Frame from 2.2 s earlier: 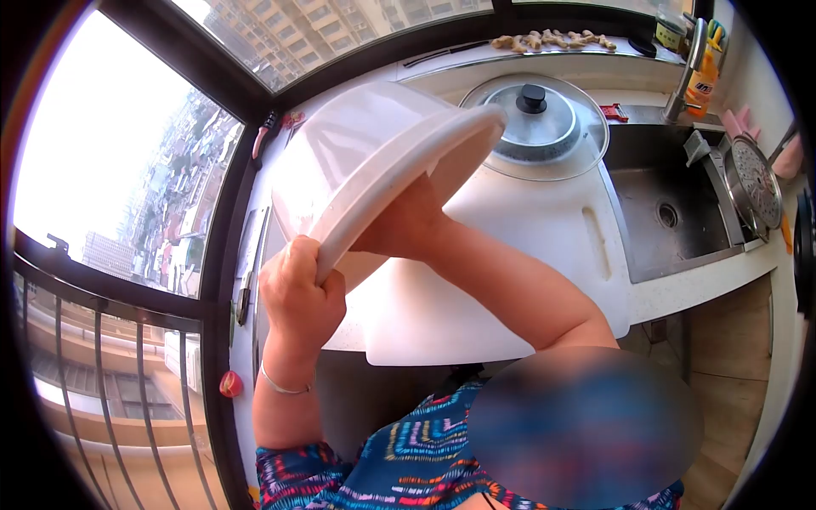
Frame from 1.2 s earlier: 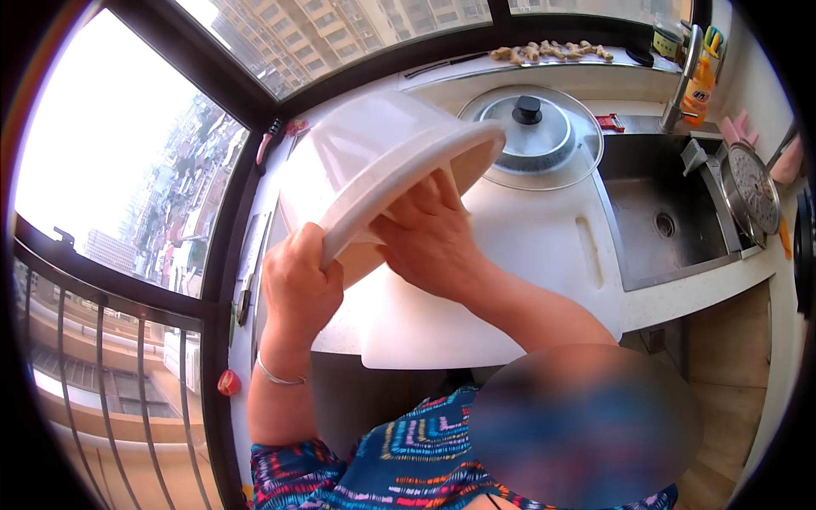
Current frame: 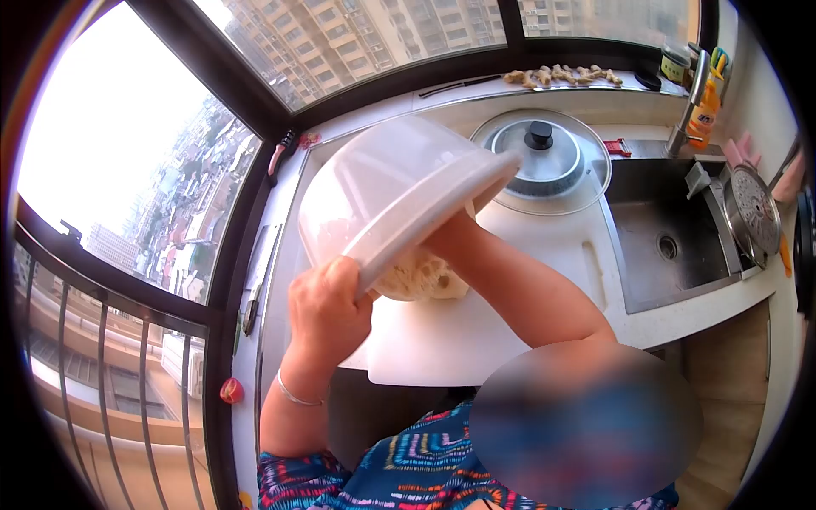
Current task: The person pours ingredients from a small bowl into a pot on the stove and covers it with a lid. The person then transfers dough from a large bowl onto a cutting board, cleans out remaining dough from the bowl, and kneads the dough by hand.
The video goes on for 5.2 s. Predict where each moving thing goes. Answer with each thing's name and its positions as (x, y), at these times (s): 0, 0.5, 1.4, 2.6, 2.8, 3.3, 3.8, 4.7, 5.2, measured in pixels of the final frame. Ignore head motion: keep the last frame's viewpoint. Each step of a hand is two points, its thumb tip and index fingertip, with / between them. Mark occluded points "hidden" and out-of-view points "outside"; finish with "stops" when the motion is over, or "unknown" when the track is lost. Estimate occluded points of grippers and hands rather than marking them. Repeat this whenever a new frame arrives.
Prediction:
large pale plastic basin: (398, 194) (395, 201) (387, 227) (340, 220) (337, 224) (334, 206) (291, 223) (296, 258) (288, 240)
large lump of dough: (418, 270) (432, 269) hidden hidden hidden (436, 285) (401, 316) (460, 290) (458, 302)
small clump of dough scraps: hidden hidden hidden hidden hidden hidden (284, 266) (313, 300) (287, 280)
left hand: (359, 283)/(344, 289) (356, 279)/(352, 280) (361, 315)/(352, 325) (321, 301)/(303, 309) (327, 306)/(311, 313) (286, 278)/(282, 275) (245, 296)/(241, 291) (252, 328)/(241, 315) (251, 296)/(245, 282)
right hand: (370, 199)/(370, 153) (409, 234)/(419, 195) (396, 217)/(400, 198) (394, 226)/(401, 198) (392, 228)/(399, 200) (456, 313)/(448, 289) (438, 305)/(436, 267) (491, 300)/(464, 291) (400, 234)/(386, 214)

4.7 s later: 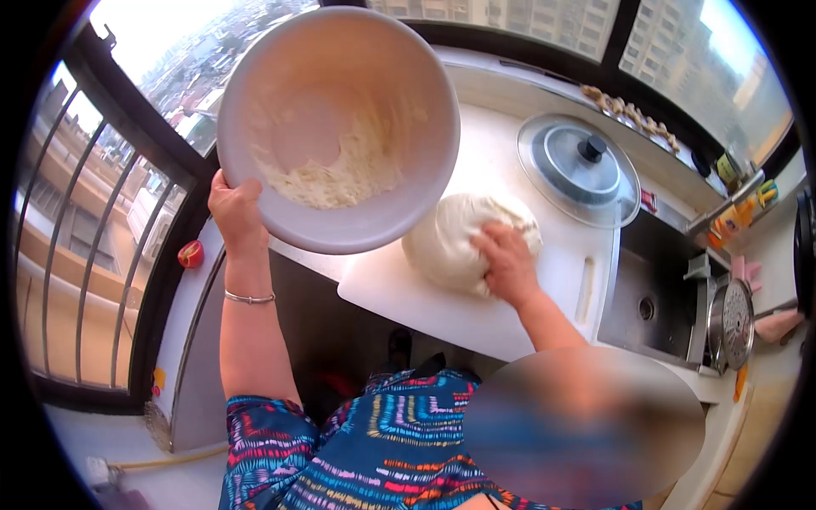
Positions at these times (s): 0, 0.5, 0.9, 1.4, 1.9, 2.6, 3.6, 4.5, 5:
large pale plastic basin: (339, 130) (338, 111) (330, 101) (344, 101) (347, 103) (350, 102) (316, 113) (308, 114) (308, 117)
small clump of dough scraps: (334, 178) (316, 149) (307, 128) (323, 123) (324, 125) (324, 125) (343, 182) stops
left hand: (255, 180)/(251, 162) (269, 150)/(269, 134) (288, 127)/(288, 120) (295, 129)/(295, 122) (296, 132)/(294, 127) (301, 124)/(305, 113) (271, 128)/(274, 118) (267, 129)/(270, 120) (263, 141)/(266, 129)
right hand: (496, 263)/(478, 240) (451, 157)/(446, 133) (425, 138)/(427, 135) (439, 158)/(436, 157) (447, 166)/(452, 166) (408, 117)/(406, 111) (372, 165)/(371, 161) (367, 151)/(368, 144) (369, 180)/(373, 174)

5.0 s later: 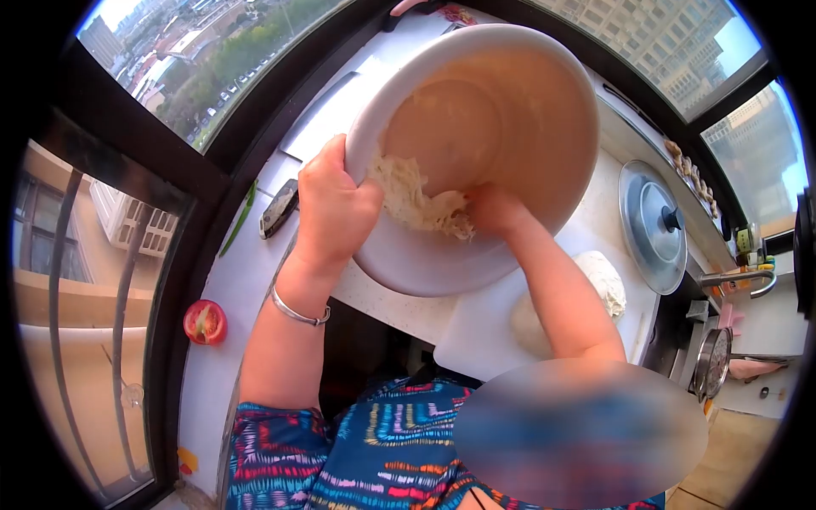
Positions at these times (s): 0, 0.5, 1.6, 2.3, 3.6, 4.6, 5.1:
large pale plastic basin: (469, 159) (447, 156) (456, 154) (463, 157) (454, 161) (462, 151) (460, 156)
small clump of dough scraps: (421, 201) (392, 199) (392, 198) (408, 201) (404, 210) (417, 200) (406, 200)
left hand: (367, 178)/(369, 151) (344, 188)/(343, 160) (347, 199)/(354, 167) (351, 200)/(358, 171) (344, 223)/(350, 190) (363, 210)/(366, 188) (343, 208)/(346, 185)
right hand: (467, 213)/(466, 201) (429, 238)/(430, 224) (378, 121)/(385, 100) (421, 95)/(425, 72) (387, 120)/(381, 99) (398, 114)/(387, 89) (517, 144)/(515, 126)

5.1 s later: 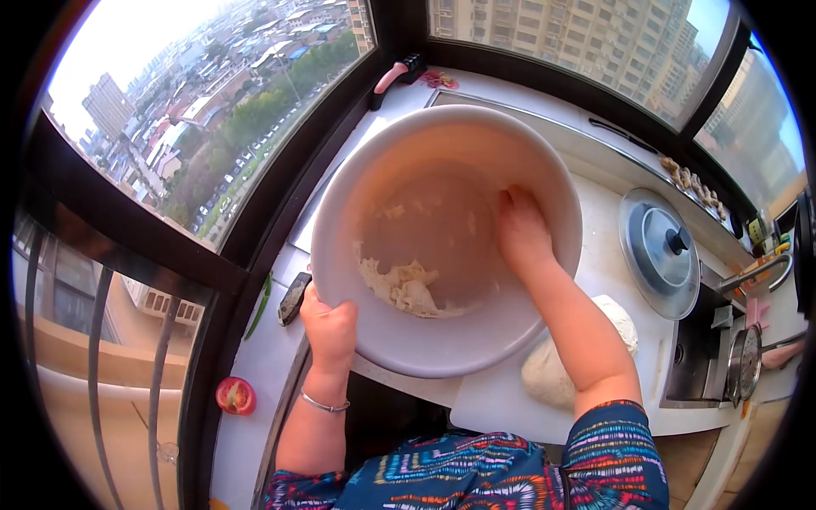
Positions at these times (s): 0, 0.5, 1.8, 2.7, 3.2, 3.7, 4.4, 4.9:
right hand: (505, 211)/(502, 192) (509, 221)/(505, 208) (442, 296)/(441, 295) (494, 281)/(491, 273) (476, 295)/(475, 290) (493, 285)/(497, 281) (433, 299)/(428, 297) (410, 286)/(411, 283)

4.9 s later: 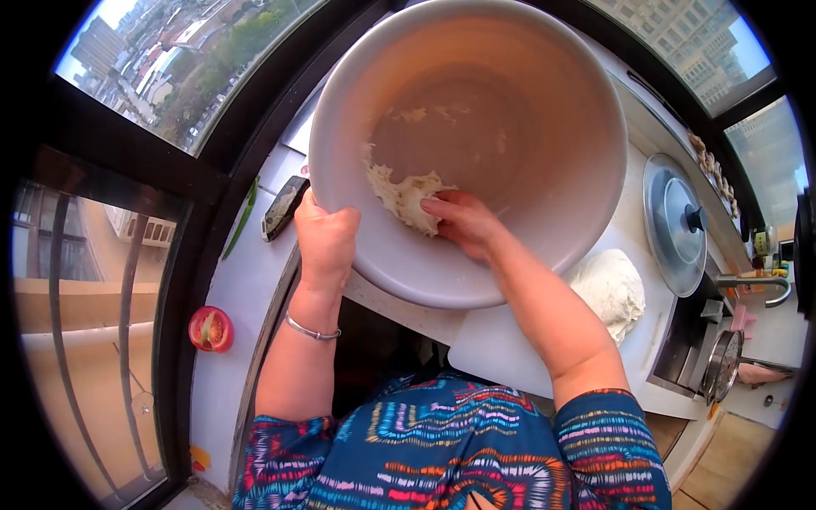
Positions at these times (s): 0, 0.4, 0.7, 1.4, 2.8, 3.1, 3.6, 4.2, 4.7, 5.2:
large pale plastic basin: (467, 153) (468, 151) (471, 159) (489, 165) outside (595, 497) outside outside outside outside
small clump of dough scraps: (411, 199) (387, 175) (503, 96) (606, 285) stops
left hand: (354, 206)/(356, 181) (353, 217)/(351, 177) (358, 215)/(358, 181) (360, 175)/(357, 147) outside/(641, 500) (609, 488)/(612, 480) outside outside outside outside
right hand: (424, 202)/(421, 199) (391, 172)/(380, 155) (547, 149)/(517, 69) (652, 283)/(650, 280) outside outside outside outside outside outside

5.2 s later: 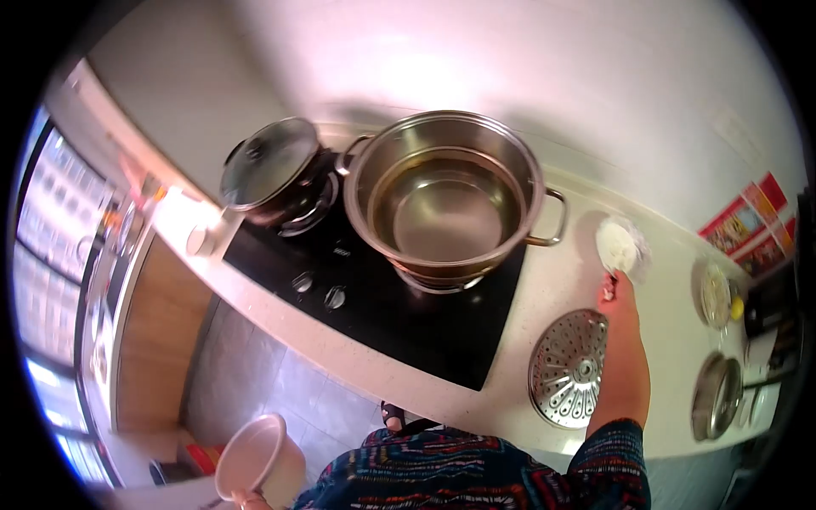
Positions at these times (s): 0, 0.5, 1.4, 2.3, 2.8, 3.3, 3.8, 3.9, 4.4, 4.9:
large pale plastic basin: (259, 462) (241, 449) (156, 432) (98, 423) (89, 411) (84, 397) stops
small bowl of flour: (618, 246) (620, 330) (145, 299) (79, 349) (80, 350) (90, 357) stops
left hand: (233, 471)/(235, 469) (232, 477)/(232, 473) (169, 471)/(169, 470) (105, 448)/(107, 451) (91, 430)/(93, 434) (85, 416)/(85, 418) stops
right hand: (615, 267)/(609, 275) (617, 360)/(608, 378) (161, 308)/(167, 319) (85, 346)/(87, 348) (85, 349)/(86, 351) (95, 354)/(95, 355) (92, 352)/(95, 350) (92, 354)/(95, 351) (99, 352)/(99, 350) (86, 402)/(87, 404)

